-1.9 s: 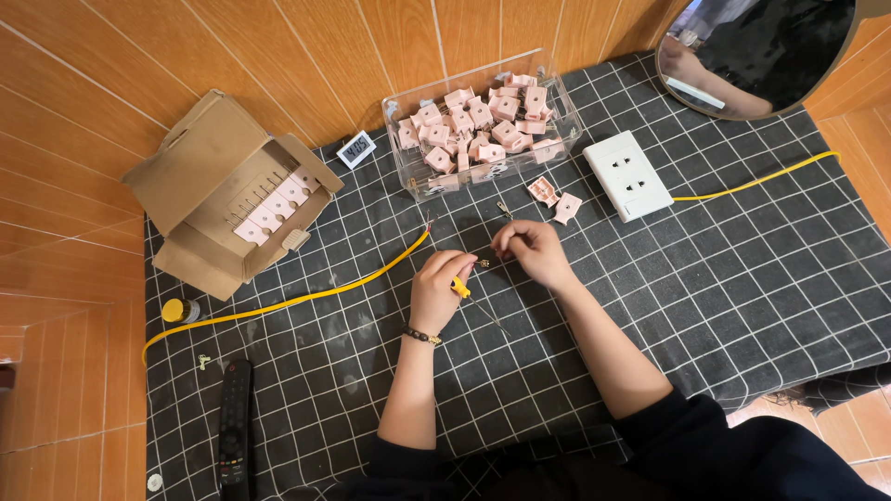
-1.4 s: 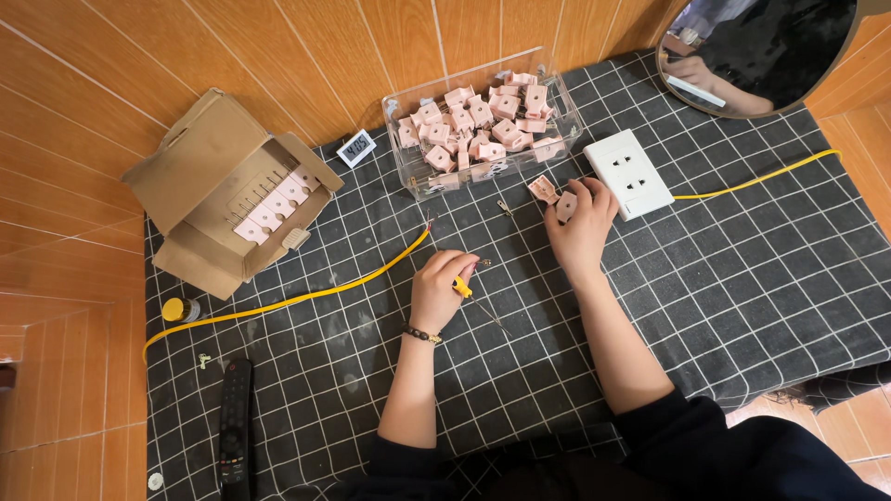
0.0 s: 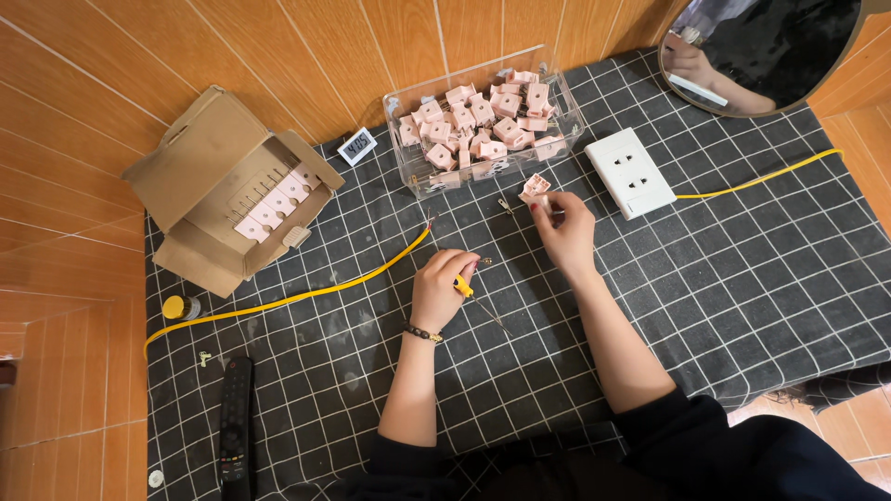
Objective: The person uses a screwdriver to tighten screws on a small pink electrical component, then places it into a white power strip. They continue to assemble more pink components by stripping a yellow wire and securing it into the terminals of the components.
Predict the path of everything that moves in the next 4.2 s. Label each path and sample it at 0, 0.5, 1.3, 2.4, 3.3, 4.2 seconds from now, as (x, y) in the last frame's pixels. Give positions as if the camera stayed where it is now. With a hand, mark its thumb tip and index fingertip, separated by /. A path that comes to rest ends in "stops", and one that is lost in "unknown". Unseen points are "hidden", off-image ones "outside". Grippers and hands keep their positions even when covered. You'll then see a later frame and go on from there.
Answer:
yellow-handled screwdriver: (466, 291) (463, 291) (457, 288) (463, 291) (446, 257) (463, 248)
pink plug base half: (540, 203) (513, 227) (489, 250) (489, 262) (511, 221) (520, 212)
metal plug prong: (486, 260) (483, 259) (473, 253) (476, 257) (500, 210) (508, 204)
left hand: (474, 263)/(477, 257) (472, 263)/(476, 256) (463, 257)/(470, 248) (465, 262)/(473, 254) (462, 258)/(448, 237) (456, 256)/(461, 244)
right hand: (536, 206)/(541, 199) (518, 208)/(492, 218) (482, 261)/(477, 245) (480, 267)/(472, 256) (505, 227)/(502, 213) (512, 216)/(515, 199)

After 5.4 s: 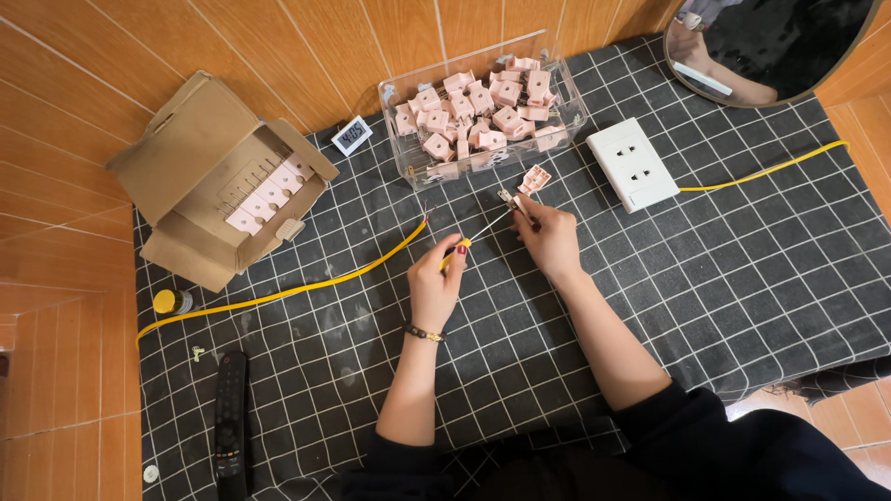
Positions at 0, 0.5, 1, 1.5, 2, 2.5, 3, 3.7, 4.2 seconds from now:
yellow-handled screwdriver: (464, 245) (463, 245) (467, 241) (466, 246) (462, 239) (450, 237) (459, 264) (461, 274) (471, 278)
pink plug base half: (521, 206) (521, 207) (519, 207) (519, 207) (529, 197) (521, 202) (505, 226) (498, 246) (495, 257)
metal plug prong: (507, 198) (507, 197) (506, 197) (506, 197) hidden hidden hidden (484, 230) hidden
metal plug prong: (503, 197) (503, 197) (503, 197) (503, 197) (503, 197) (500, 196) (473, 232) (477, 249) (480, 254)
left hand: (461, 249)/(461, 237) (463, 247)/(462, 238) (465, 248)/(473, 243) (463, 251)/(450, 226) (462, 245)/(462, 228) (446, 241)/(443, 227) (462, 249)/(467, 223) (461, 248)/(471, 246) (468, 253)/(479, 251)
right hand: (516, 214)/(514, 194) (515, 215)/(514, 195) (515, 214)/(515, 195) (516, 215)/(515, 195) (529, 199)/(524, 189) (521, 196)/(513, 199) (504, 216)/(489, 221) (491, 247)/(484, 245) (487, 261)/(480, 255)

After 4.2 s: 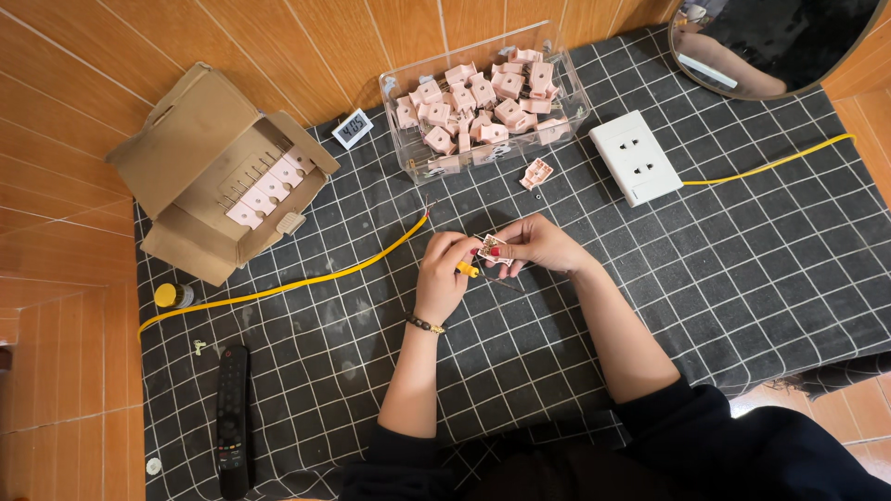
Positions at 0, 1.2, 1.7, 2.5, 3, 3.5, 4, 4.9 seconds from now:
yellow-handled screwdriver: (472, 271) (452, 236) (456, 238) (452, 233) (452, 231) (458, 237) (454, 233) (445, 228)
pink plug base half: (496, 250) (521, 195) (517, 198) (517, 201) (516, 200) (520, 199) (517, 201) (529, 179)
metal plug prong: (480, 248) hidden hidden (504, 189) (504, 187) (507, 186) (505, 189) (519, 179)
left hand: (469, 247)/(480, 245) (456, 244)/(454, 227) (459, 247)/(458, 231) (449, 238)/(454, 231) (450, 236)/(455, 224) (442, 240)/(430, 210) (453, 240)/(455, 222) (439, 234)/(440, 221)
right hand: (488, 254)/(481, 249) (513, 198)/(515, 192) (508, 202)/(512, 195) (504, 207)/(509, 197) (504, 206)/(511, 195) (509, 206)/(515, 195) (505, 209)/(512, 198) (529, 195)/(531, 179)

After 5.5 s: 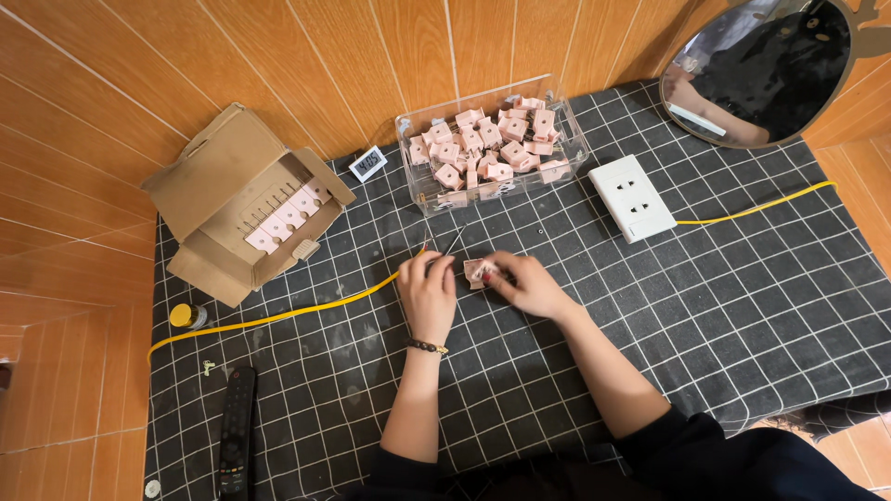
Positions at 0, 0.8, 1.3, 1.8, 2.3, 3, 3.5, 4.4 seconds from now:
pink plug base half: (486, 271) (518, 233) (519, 232) (520, 234) (521, 234) (486, 269) (493, 265) (495, 262)
left hand: (447, 267)/(451, 261) (469, 275)/(474, 269) (474, 276)/(475, 274) (482, 278)/(484, 276) (478, 277)/(477, 276) (458, 265)/(460, 261) (462, 268)/(455, 247) (488, 281)/(466, 249)
right hand: (486, 278)/(480, 271) (515, 235)/(509, 231) (514, 234)/(509, 229) (515, 234)/(509, 229) (515, 233)/(511, 230) (483, 265)/(471, 268) (490, 257)/(481, 262) (487, 257)/(483, 254)

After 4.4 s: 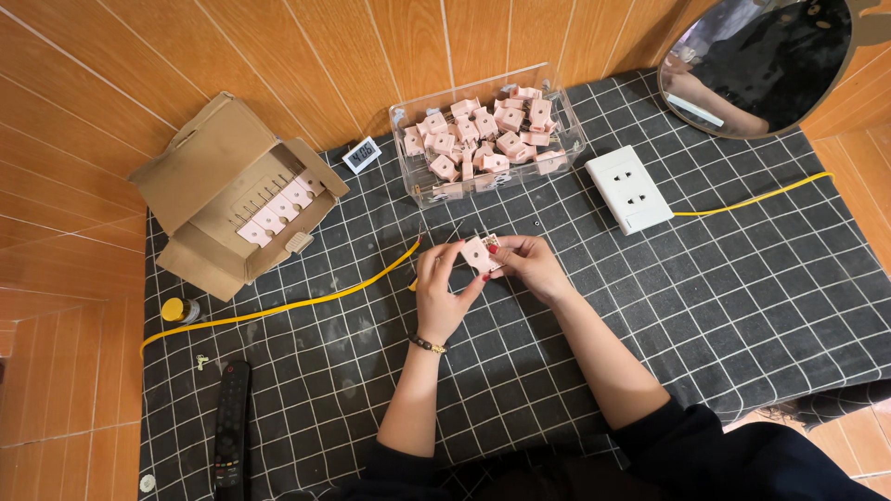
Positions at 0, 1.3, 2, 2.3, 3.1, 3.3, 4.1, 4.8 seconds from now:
yellow-handled screwdriver: (415, 284) (415, 284) (415, 284) (415, 284) (415, 284) (415, 284) (441, 259) (467, 244)
pink plug base half: (491, 255) (473, 264) (473, 265) (478, 266) (486, 274) (481, 270) (513, 225) (530, 210)
pink plug cover half: (477, 256) (469, 262) (471, 262) (475, 263) (482, 271) (479, 269) (511, 226) (527, 212)
tiny metal screw: (537, 220) (537, 220) (538, 216) (526, 219) (482, 272) (479, 270) (513, 228) (527, 214)
left hand: (484, 273)/(463, 241) (462, 257)/(460, 258) (464, 257)/(460, 258) (466, 258)/(464, 259) (476, 264)/(473, 266) (471, 262)/(467, 263) (438, 276)/(437, 252) (463, 265)/(461, 249)
right hand: (484, 249)/(480, 246) (493, 250)/(494, 231) (538, 223)/(540, 220) (525, 223)/(526, 223) (485, 258)/(478, 264) (488, 253)/(477, 259) (509, 235)/(509, 227) (523, 221)/(526, 211)

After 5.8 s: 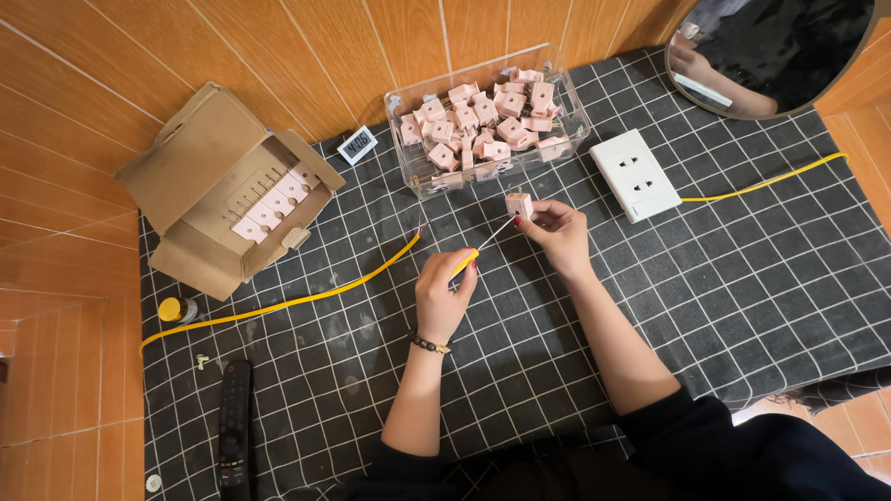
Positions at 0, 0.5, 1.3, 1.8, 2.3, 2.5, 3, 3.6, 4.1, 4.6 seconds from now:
left hand: (474, 261)/(474, 249) (463, 254)/(464, 247) (456, 252)/(464, 264) (464, 257)/(468, 248) (456, 259)/(450, 238) (466, 258)/(474, 245) (457, 257)/(452, 237) (457, 259)/(453, 239) (469, 259)/(476, 253) (477, 261)/(477, 261)

